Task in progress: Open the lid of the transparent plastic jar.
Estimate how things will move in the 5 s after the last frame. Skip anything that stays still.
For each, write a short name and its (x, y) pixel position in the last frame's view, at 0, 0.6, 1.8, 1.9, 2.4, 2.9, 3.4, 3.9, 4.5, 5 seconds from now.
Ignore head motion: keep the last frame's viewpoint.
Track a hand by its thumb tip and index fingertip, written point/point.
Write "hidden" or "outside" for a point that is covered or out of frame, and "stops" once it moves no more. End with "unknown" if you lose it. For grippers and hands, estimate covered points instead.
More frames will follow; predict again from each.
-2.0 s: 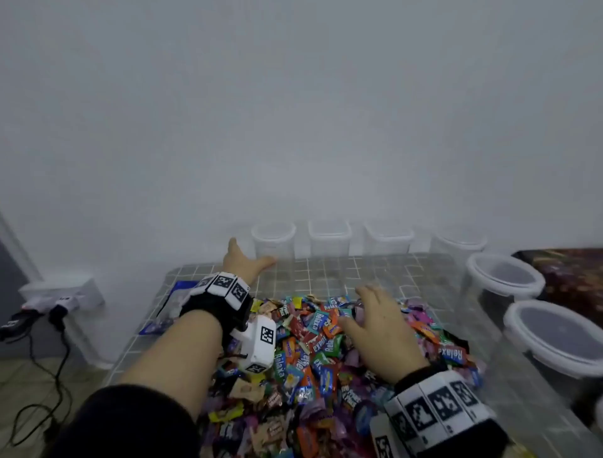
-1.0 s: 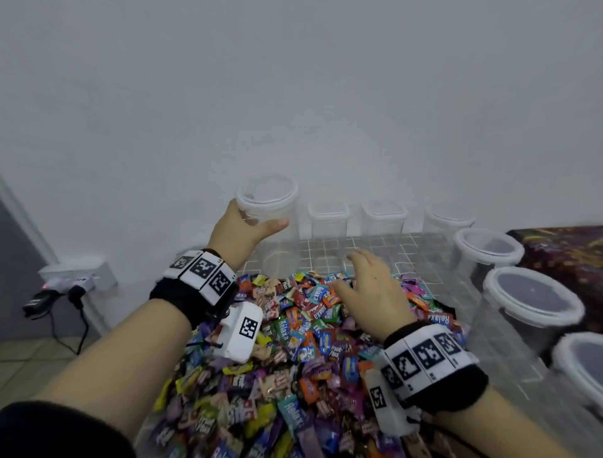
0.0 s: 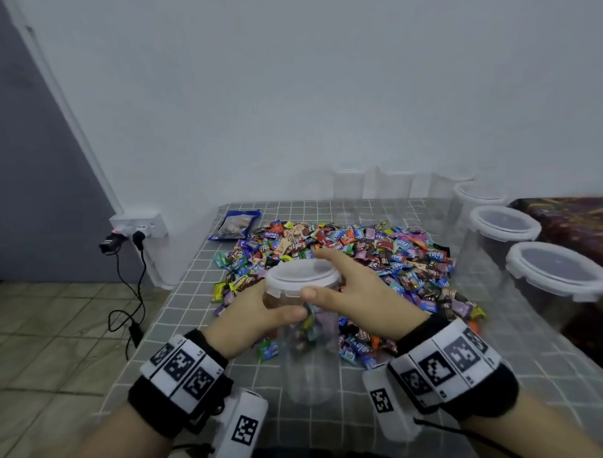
transparent round plastic jar: (308, 345) (310, 320) (312, 326) (313, 326) (316, 330) (318, 332) (316, 327) (316, 320) (315, 315) (312, 322)
round white-rimmed plastic lid: (302, 276) (308, 274) (312, 278) (313, 277) (317, 284) (318, 283) (312, 279) (302, 233) (196, 329) hidden
left hand: (315, 309)/(312, 268) (319, 316)/(306, 265) (286, 266)/(281, 280) (284, 261)/(284, 278) (323, 320)/(323, 272) (320, 319)/(325, 274) (298, 298)/(297, 220) (318, 272)/(313, 197) (216, 356)/(201, 295) (267, 287)/(254, 246)
right hand: (295, 294)/(307, 247) (301, 300)/(315, 244) (305, 260)/(323, 274) (309, 257)/(326, 272) (310, 262)/(321, 271) (318, 259)/(331, 265) (306, 336)/(314, 262) (306, 326)/(318, 267) (303, 323)/(319, 263) (346, 282)/(341, 244)

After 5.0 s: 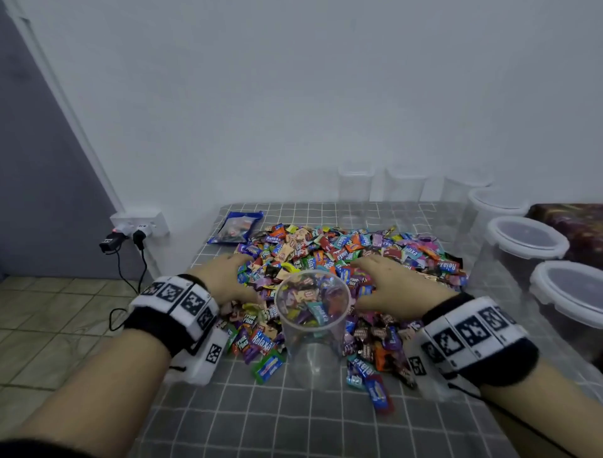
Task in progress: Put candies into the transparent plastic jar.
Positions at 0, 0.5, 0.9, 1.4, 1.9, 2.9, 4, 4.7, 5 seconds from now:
transparent round plastic jar: (314, 340) (314, 340) (314, 340) (314, 340) (314, 340) (314, 340) (317, 306) (322, 274) (322, 276)
handful of wrapped candies: hidden hidden hidden (341, 252) (344, 226) (309, 307) (315, 337) (319, 303) (320, 306)
handful of wrapped candies: hidden hidden hidden (290, 247) (292, 226) (288, 229) (284, 222) (316, 207) (320, 222)
left hand: (265, 300)/(253, 254) (302, 290)/(296, 244) (295, 272)/(295, 250) (296, 253)/(290, 240) (299, 230)/(292, 220) (303, 237)/(297, 229) (302, 228)/(296, 220) (332, 219)/(328, 205) (334, 232)/(334, 203)
right hand: (350, 300)/(346, 256) (329, 296)/(330, 249) (340, 288)/(330, 262) (341, 256)/(331, 253) (345, 233)/(335, 227) (310, 308)/(305, 308) (303, 314)/(323, 252) (309, 274)/(331, 229) (310, 275)/(334, 228)

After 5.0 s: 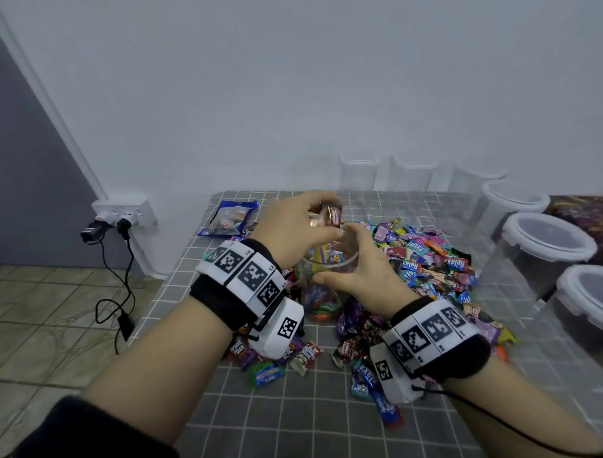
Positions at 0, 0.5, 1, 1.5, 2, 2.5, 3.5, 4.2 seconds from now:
handful of wrapped candies: (326, 218) (325, 299) (324, 302) (324, 302) (324, 302) (324, 302) hidden hidden
handful of wrapped candies: hidden hidden hidden hidden (364, 273) (376, 232) (327, 236) hidden
handful of wrapped candies: hidden hidden hidden hidden (283, 261) (275, 238) (280, 219) (321, 209)
left hand: (341, 229)/(340, 196) (285, 206)/(297, 201) (298, 310)/(288, 255) (290, 278)/(287, 272) (278, 266)/(282, 260) (278, 244)/(271, 251) (289, 225)/(289, 228) (326, 223)/(335, 217)
right hand: (313, 276)/(339, 223) (337, 287)/(346, 224) (343, 312)/(342, 255) (348, 298)/(341, 268) (368, 272)/(361, 273) (382, 233)/(369, 231) (327, 237)/(318, 226) (315, 272)/(335, 230)

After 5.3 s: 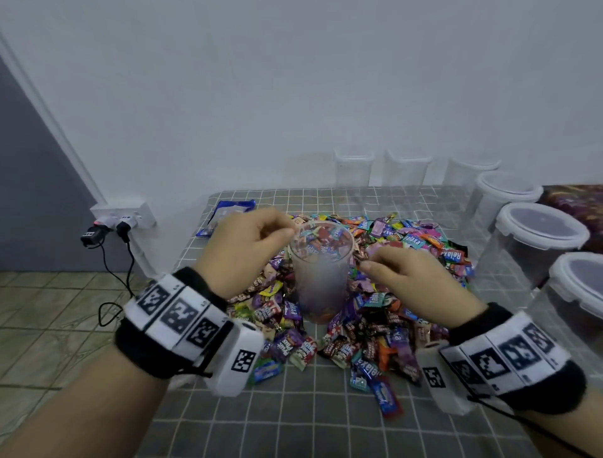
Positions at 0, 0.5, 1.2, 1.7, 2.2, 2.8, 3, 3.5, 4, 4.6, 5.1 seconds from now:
handful of wrapped candies: hidden hidden hidden hidden hidden (366, 268) (372, 257) (367, 209) (322, 241) hidden hidden
handful of wrapped candies: hidden hidden hidden hidden hidden (284, 273) (280, 268) (273, 256) (270, 245) (306, 219) (319, 247)
left hand: (293, 231)/(301, 233) (322, 372)/(324, 370) (305, 307)/(300, 319) (295, 297)/(284, 258) (284, 293)/(295, 266) (278, 273)/(282, 276) (276, 261)/(281, 263) (270, 251)/(274, 246) (268, 243)/(273, 235) (307, 214)/(316, 206) (332, 242)/(343, 227)
right hand: (356, 262)/(368, 277) (359, 398)/(336, 399) (362, 294)/(350, 281) (362, 288)/(365, 244) (360, 291)/(356, 256) (378, 270)/(369, 264) (381, 261)/(374, 258) (376, 211)/(372, 209) (336, 223)/(323, 214) (308, 269)/(328, 221) (312, 270)/(332, 223)

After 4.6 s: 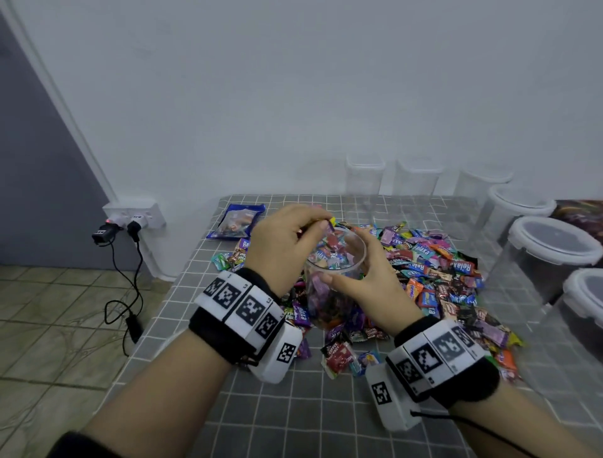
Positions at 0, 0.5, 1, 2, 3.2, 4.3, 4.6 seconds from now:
handful of wrapped candies: (320, 226) (332, 253) hidden hidden hidden hidden hidden
handful of wrapped candies: hidden hidden hidden hidden (379, 275) (338, 241) (341, 240)
handful of wrapped candies: hidden hidden hidden hidden (290, 287) (283, 235) (282, 235)
left hand: (321, 221)/(330, 214) (346, 249)/(356, 235) (294, 230)/(295, 203) (293, 309)/(301, 284) (284, 287)/(292, 288) (286, 228)/(292, 225) (288, 226)/(294, 223)
right hand: (321, 276)/(341, 229) (324, 276)/(344, 230) (350, 288)/(368, 225) (369, 312)/(363, 275) (378, 281)/(374, 272) (333, 242)/(330, 220) (329, 245)/(331, 218)

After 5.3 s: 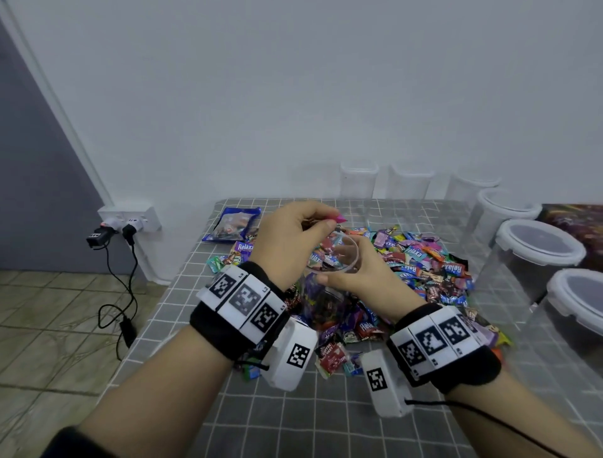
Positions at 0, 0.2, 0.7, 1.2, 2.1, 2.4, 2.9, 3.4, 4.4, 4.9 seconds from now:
handful of wrapped candies: (325, 222) (335, 237) (335, 252) hidden hidden hidden hidden hidden hidden hidden
handful of wrapped candies: hidden hidden hidden hidden hidden (358, 302) (362, 299) (366, 295) (335, 238) (327, 274)
handful of wrapped candies: hidden hidden hidden hidden hidden (283, 299) (279, 285) (280, 283) (277, 236) (283, 229)
left hand: (330, 221)/(343, 213) (334, 236)/(346, 229) (355, 245)/(352, 252) (289, 296)/(288, 271) (284, 323)/(297, 295) (276, 306)/(279, 297) (277, 286)/(287, 274) (272, 283)/(290, 272) (279, 240)/(297, 221) (283, 235)/(300, 214)
right hand: (316, 274)/(337, 236) (317, 276)/(335, 237) (317, 279)/(332, 239) (353, 327)/(358, 259) (354, 332)/(346, 290) (368, 304)/(348, 293) (369, 295)/(358, 290) (375, 307)/(357, 291) (339, 237)/(322, 228) (316, 262)/(345, 210)

